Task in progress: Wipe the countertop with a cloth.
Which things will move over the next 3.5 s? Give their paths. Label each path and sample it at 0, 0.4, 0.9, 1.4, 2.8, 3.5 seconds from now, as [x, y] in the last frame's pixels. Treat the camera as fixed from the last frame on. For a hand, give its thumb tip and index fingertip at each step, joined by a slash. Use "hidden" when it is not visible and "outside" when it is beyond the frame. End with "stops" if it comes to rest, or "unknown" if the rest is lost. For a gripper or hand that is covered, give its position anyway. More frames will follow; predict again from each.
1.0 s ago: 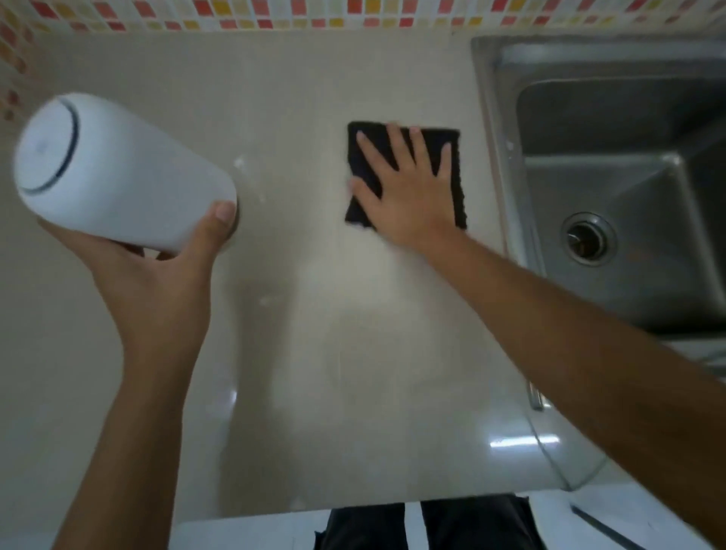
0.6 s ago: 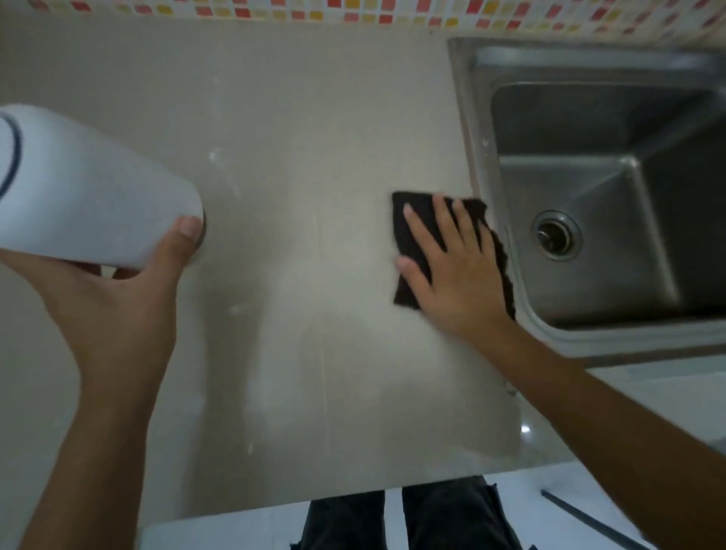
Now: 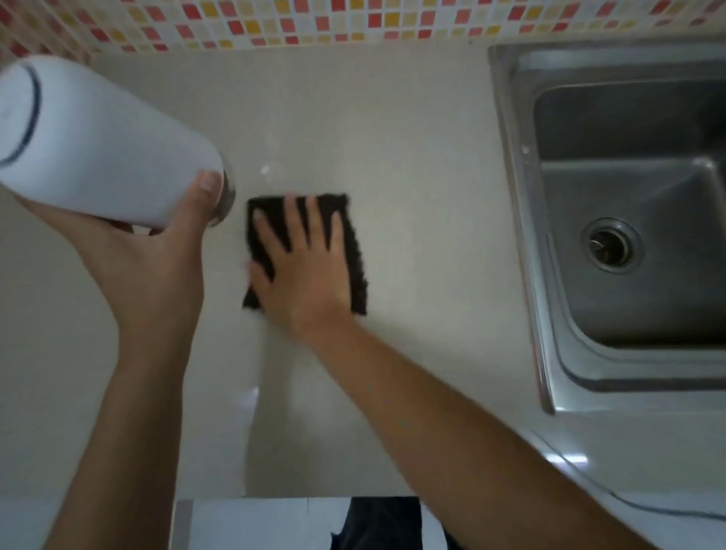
white cylindrical humidifier: [111, 147] [126, 142] [309, 192] [346, 224] stops
black cloth: [304, 254] [438, 215] [456, 356] [509, 301] hidden outside
left hand: [196, 172]/[104, 169] [227, 183]/[106, 164] [364, 221]/[264, 167] [376, 272]/[286, 227] unknown
right hand: [256, 261]/[267, 213] [389, 219]/[404, 177] [413, 366]/[408, 313] [513, 255]/[502, 240] unknown

